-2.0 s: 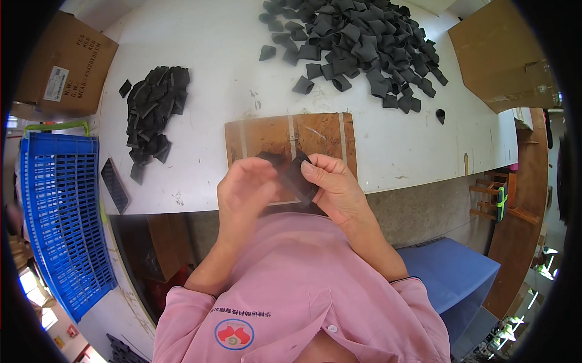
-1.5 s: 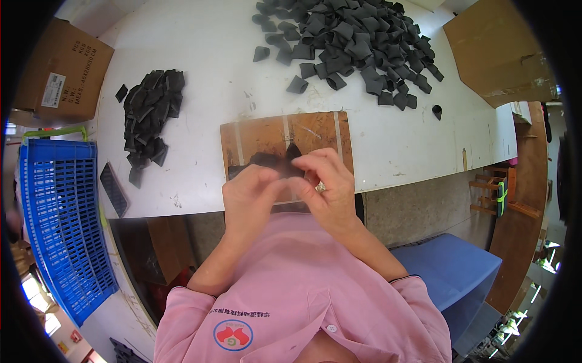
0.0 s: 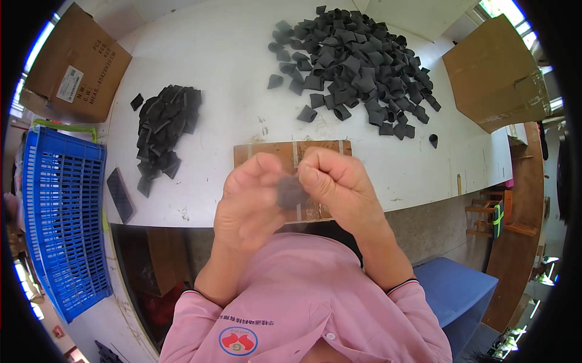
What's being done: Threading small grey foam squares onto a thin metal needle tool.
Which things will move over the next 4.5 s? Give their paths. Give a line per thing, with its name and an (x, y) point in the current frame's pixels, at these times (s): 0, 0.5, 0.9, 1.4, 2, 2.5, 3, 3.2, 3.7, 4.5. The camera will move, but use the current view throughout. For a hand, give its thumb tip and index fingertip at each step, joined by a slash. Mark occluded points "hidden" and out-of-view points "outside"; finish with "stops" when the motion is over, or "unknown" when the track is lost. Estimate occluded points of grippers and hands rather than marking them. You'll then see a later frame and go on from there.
grey foam square: (290, 191) (298, 177) (274, 168) (291, 173) (281, 176) (277, 173) hidden hidden hidden hidden
grey foam square: hidden hidden hidden hidden hidden hidden (255, 195) (257, 197) (280, 205) (282, 194)
left hand: (266, 179)/(270, 159) (286, 174)/(280, 145) (250, 172)/(252, 163) (276, 174)/(284, 156) (268, 175)/(274, 168) (270, 178)/(270, 169) (245, 214)/(252, 201) (252, 205)/(252, 201) (281, 213)/(279, 209) (279, 201)/(279, 198)
right hand: (302, 166)/(302, 186) (299, 186)/(312, 160) (295, 178)/(299, 165) (295, 185)/(302, 170) (297, 182)/(298, 176) (297, 170)/(305, 169) (307, 200)/(305, 203) (293, 206)/(293, 205) (290, 209)/(291, 200) (291, 202)/(290, 194)

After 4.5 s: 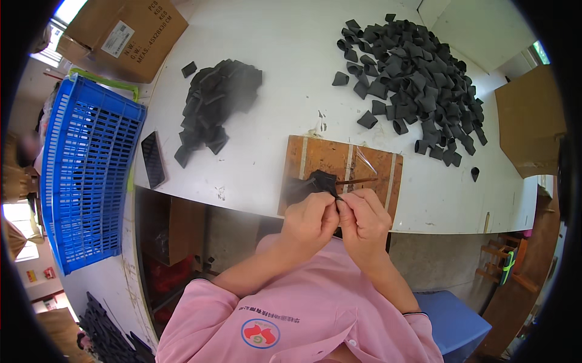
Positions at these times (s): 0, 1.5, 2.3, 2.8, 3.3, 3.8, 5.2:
grey foam square: (335, 195) (352, 182) (343, 180) hidden hidden hidden hidden
grey foam square: hidden hidden hidden (326, 179) (338, 197) (347, 202) (345, 181)
left hand: (331, 202)/(333, 199) (339, 173)/(338, 151) (326, 170)/(328, 170) (318, 196)/(326, 180) (328, 197)/(328, 196) (338, 203)/(338, 192) (322, 172)/(327, 170)
right hand: (342, 206)/(344, 197) (347, 191)/(367, 173) (358, 187)/(368, 182) (373, 192)/(366, 191) (340, 206)/(348, 198) (357, 202)/(353, 198) (359, 185)/(368, 180)

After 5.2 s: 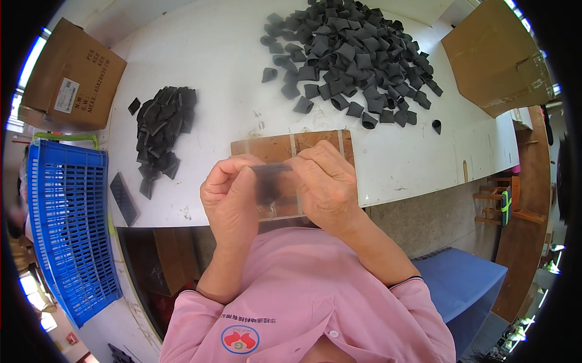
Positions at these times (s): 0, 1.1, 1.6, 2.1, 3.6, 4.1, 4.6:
grey foam square: hidden (262, 182) (260, 183) (267, 184) (266, 191) (294, 178) (317, 191)
left hand: (243, 170)/(249, 167) (255, 193)/(254, 191) (248, 184)/(243, 177) (252, 189)/(252, 187) (251, 193)/(253, 190) (277, 173)/(277, 169) (308, 193)/(305, 185)
right hand: (289, 172)/(293, 165) (276, 192)/(278, 208) (273, 196)/(272, 202) (265, 203)/(275, 185) (277, 222)/(285, 218) (303, 203)/(314, 203) (330, 193)/(328, 186)

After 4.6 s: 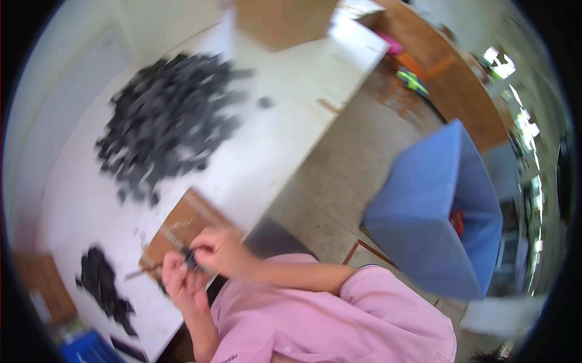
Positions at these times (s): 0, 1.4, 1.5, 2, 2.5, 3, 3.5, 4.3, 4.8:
grey foam square: (190, 259) (147, 271) (150, 276) (143, 267) (139, 280) (142, 271) (137, 262) (164, 268) hidden
left hand: (185, 266)/(178, 263) (137, 274)/(134, 265) (134, 276)/(131, 268) (139, 274)/(126, 265) (132, 290)/(131, 285) (146, 274)/(142, 268) (152, 283)/(135, 271) (169, 281)/(166, 280) (183, 289)/(172, 286)
right hand: (200, 251)/(195, 248) (138, 259)/(152, 266) (137, 259)/(151, 267) (145, 272)/(141, 255) (150, 274)/(145, 269) (149, 269)/(151, 266) (142, 261)/(155, 272) (173, 277)/(166, 271) (147, 158)/(151, 152)

